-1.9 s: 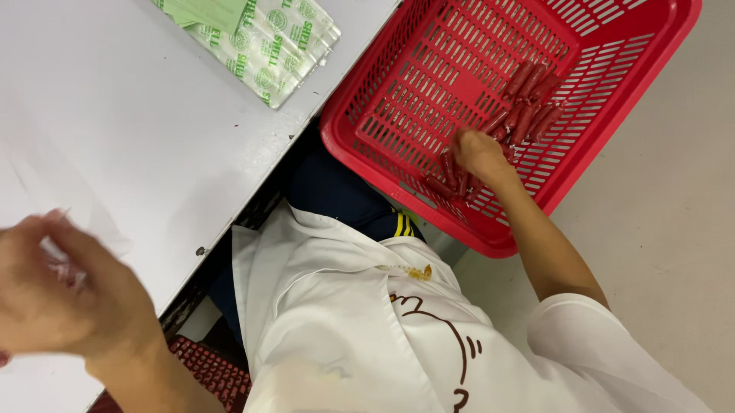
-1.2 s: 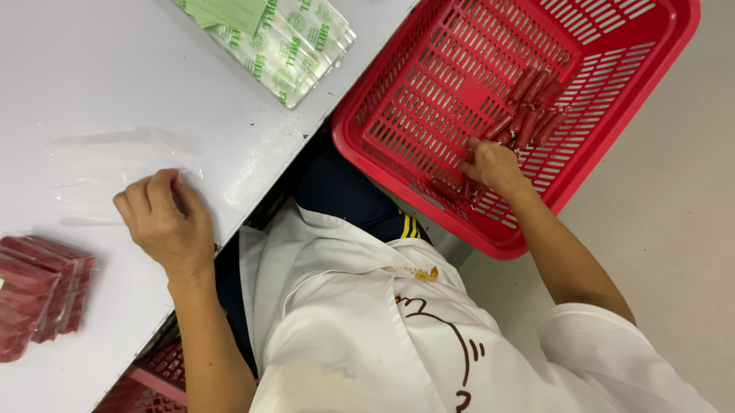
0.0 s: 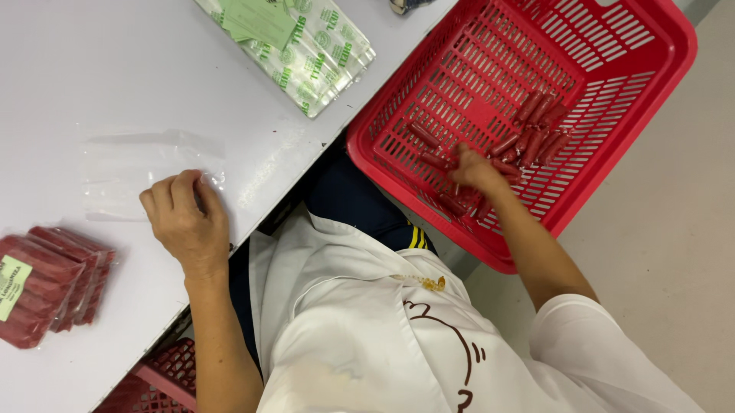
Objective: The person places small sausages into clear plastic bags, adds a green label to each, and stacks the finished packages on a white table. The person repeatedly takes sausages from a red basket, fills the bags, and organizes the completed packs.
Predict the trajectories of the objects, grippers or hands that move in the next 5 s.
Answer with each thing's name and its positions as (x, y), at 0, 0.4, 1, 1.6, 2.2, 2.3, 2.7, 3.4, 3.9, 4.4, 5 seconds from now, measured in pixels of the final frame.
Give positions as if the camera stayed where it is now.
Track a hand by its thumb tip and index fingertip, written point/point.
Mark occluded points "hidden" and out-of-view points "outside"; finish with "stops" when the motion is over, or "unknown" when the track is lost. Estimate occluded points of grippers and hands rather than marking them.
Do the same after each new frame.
clear plastic bag: (152, 174) (150, 173) (150, 173) (146, 174) (128, 171) (129, 174) (136, 216) (123, 200) (202, 186) (200, 189) (211, 191)
bunch of red sausages: hidden hidden (447, 159) (395, 142) (427, 150) (394, 152) (208, 183) (186, 168) (205, 181) (196, 192) (204, 193)
left hand: (193, 180)/(195, 176) (192, 180)/(194, 175) (193, 179)/(194, 175) (190, 179)/(192, 175) (184, 180)/(189, 177) (189, 176)/(193, 180) (183, 185)/(187, 179) (204, 188)/(198, 178) (259, 178)/(259, 174) (179, 215)/(173, 202) (185, 206)/(176, 205)
right hand: (449, 177)/(456, 158) (453, 168)/(452, 147) (440, 143)/(443, 142) (389, 126)/(396, 123) (440, 132)/(427, 123) (416, 157)/(398, 128) (228, 198)/(210, 164) (223, 190)/(209, 158) (260, 196)/(236, 183) (220, 178)/(189, 164) (243, 194)/(212, 192)

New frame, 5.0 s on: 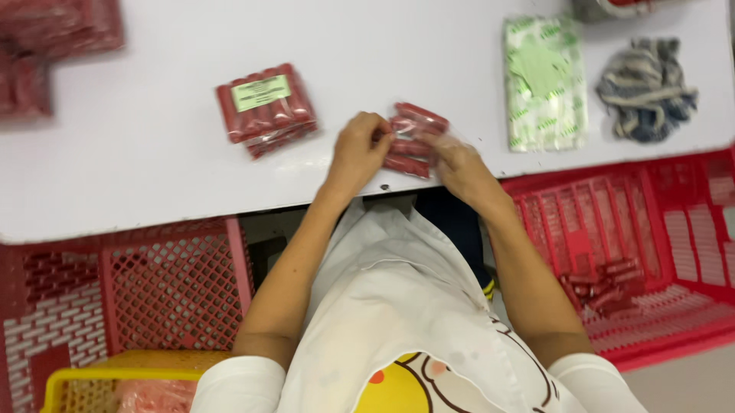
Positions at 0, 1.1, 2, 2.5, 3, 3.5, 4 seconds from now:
clear plastic bag: (420, 142) (419, 147) (418, 147) (415, 148) (382, 137) (380, 139) (391, 139)
bunch of red sausages: (415, 140) (407, 142) (413, 143) (406, 147) (379, 132) (376, 130) (388, 127)
small red sausage: hidden (552, 255) (443, 157) (430, 161) hidden hidden hidden
left hand: (393, 138)/(389, 133) (377, 132)/(378, 122) (407, 148)/(391, 124) (389, 146)/(388, 122) (436, 197)/(432, 158) (404, 156)/(405, 145) (410, 148)/(411, 142)
right hand: (439, 162)/(418, 144) (559, 241)/(558, 236) (432, 163)/(430, 147) (450, 179)/(449, 171) (442, 199)/(457, 193) (421, 160)/(417, 138) (433, 172)/(433, 163)

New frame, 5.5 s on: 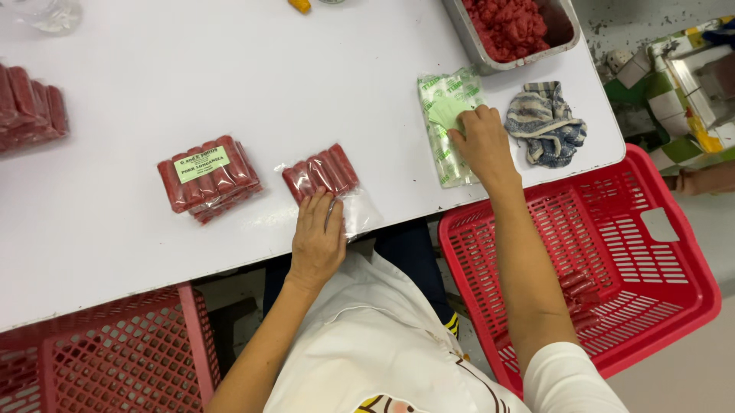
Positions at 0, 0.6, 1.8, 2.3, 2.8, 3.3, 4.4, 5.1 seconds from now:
clear plastic bag: (326, 186) (325, 187) (330, 201) (341, 199) (346, 203) (326, 190) (311, 198) (189, 174)
bunch of red sausages: (320, 174) (319, 178) (321, 199) (331, 198) (325, 195) (324, 197) (311, 197) (193, 177)
green paper label: (452, 112) (469, 116) (346, 205) (337, 198) (326, 190) (327, 200) (311, 208) (183, 168)
left hand: (342, 217)/(340, 199) (348, 231)/(350, 222) (361, 237)/(374, 227) (329, 224)/(329, 211) (383, 183)/(382, 174) (319, 183)/(309, 175) (291, 222)/(276, 196) (119, 166)/(109, 153)
right hand: (450, 131)/(462, 119) (480, 125)/(482, 124) (360, 222)/(366, 226) (362, 202)/(360, 194) (387, 241)/(378, 231) (337, 171)/(339, 142) (326, 209)/(325, 164) (210, 152)/(226, 128)

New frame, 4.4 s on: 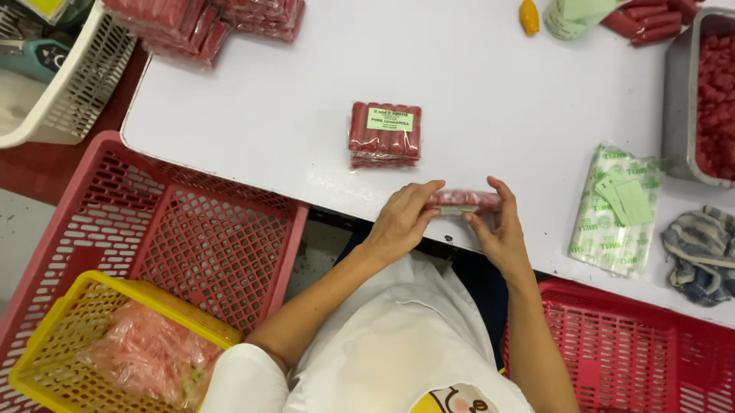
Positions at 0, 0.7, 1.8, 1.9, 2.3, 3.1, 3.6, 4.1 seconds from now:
clear plastic bag: (463, 202) (386, 129) stops
bunch of red sausages: (463, 201) (386, 133) stops
green paper label: (458, 210) (385, 122) stops
left hand: (436, 212)/(442, 185) (353, 97)/(339, 81) (362, 132)/(343, 123) (361, 133)/(341, 123) (377, 177)/(348, 137) (612, 241)/(613, 244) (628, 241)/(639, 250) (625, 238)/(627, 250)
right hand: (466, 218)/(490, 180) (418, 121)/(431, 107) (407, 128)/(411, 117) (411, 129)/(412, 119) (506, 190)/(505, 178) (624, 278)/(630, 269) (626, 270)/(629, 260) (629, 265)/(625, 261)

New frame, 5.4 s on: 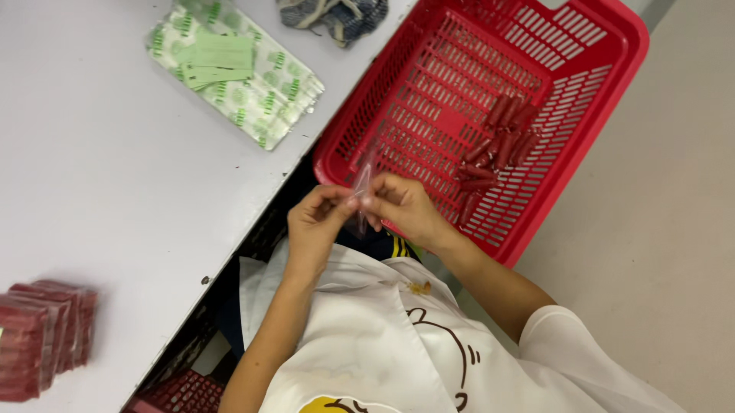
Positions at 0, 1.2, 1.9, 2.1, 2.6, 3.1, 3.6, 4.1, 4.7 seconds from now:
clear plastic bag: (365, 184) (157, 194) (160, 189) (162, 192) (166, 195) (161, 194) (160, 197) (161, 207) (166, 220)
bunch of red sausages: hidden hidden hidden hidden hidden hidden (420, 195) (264, 209) (198, 214)
left hand: (354, 200)/(349, 189) (165, 230)/(168, 229) (171, 227)/(178, 223) (172, 228)/(179, 224) (181, 229)/(181, 229) (179, 227)/(178, 226) (179, 228)/(176, 228) (211, 219)/(210, 214) (223, 212)/(230, 208)
right hand: (365, 200)/(365, 195) (447, 128)/(455, 130) (464, 101)/(497, 89) (460, 118)/(477, 109) (468, 152)/(473, 152) (434, 181)/(442, 173) (421, 191)/(427, 182) (278, 189)/(266, 179) (220, 228)/(221, 200)

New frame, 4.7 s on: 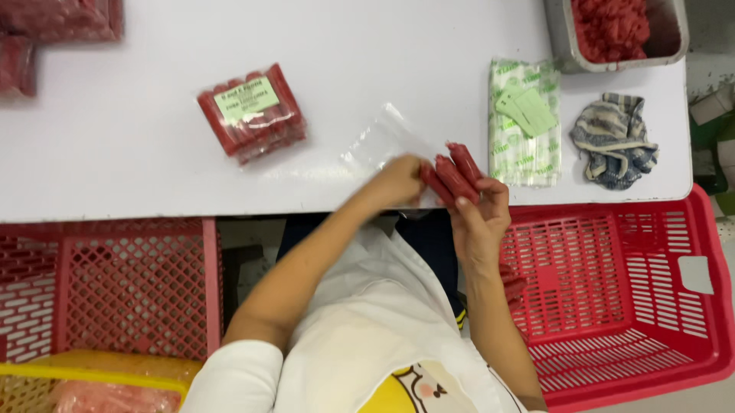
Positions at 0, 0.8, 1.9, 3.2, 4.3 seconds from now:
clear plastic bag: (385, 147) (375, 131) (400, 158) (418, 165) (401, 160)
bunch of red sausages: (452, 176) (402, 148) (396, 157) (405, 158) (391, 157)
small red sausage: hidden hidden hidden (508, 278) (423, 173)
left hand: (423, 181)/(427, 184) (439, 171)/(439, 174) (376, 168)/(371, 157) (386, 141)/(382, 140) (373, 149)/(372, 137)
right hand: (455, 197)/(477, 185) (427, 186)/(426, 175) (418, 167)/(424, 148) (505, 272)/(512, 288) (434, 179)/(435, 166)

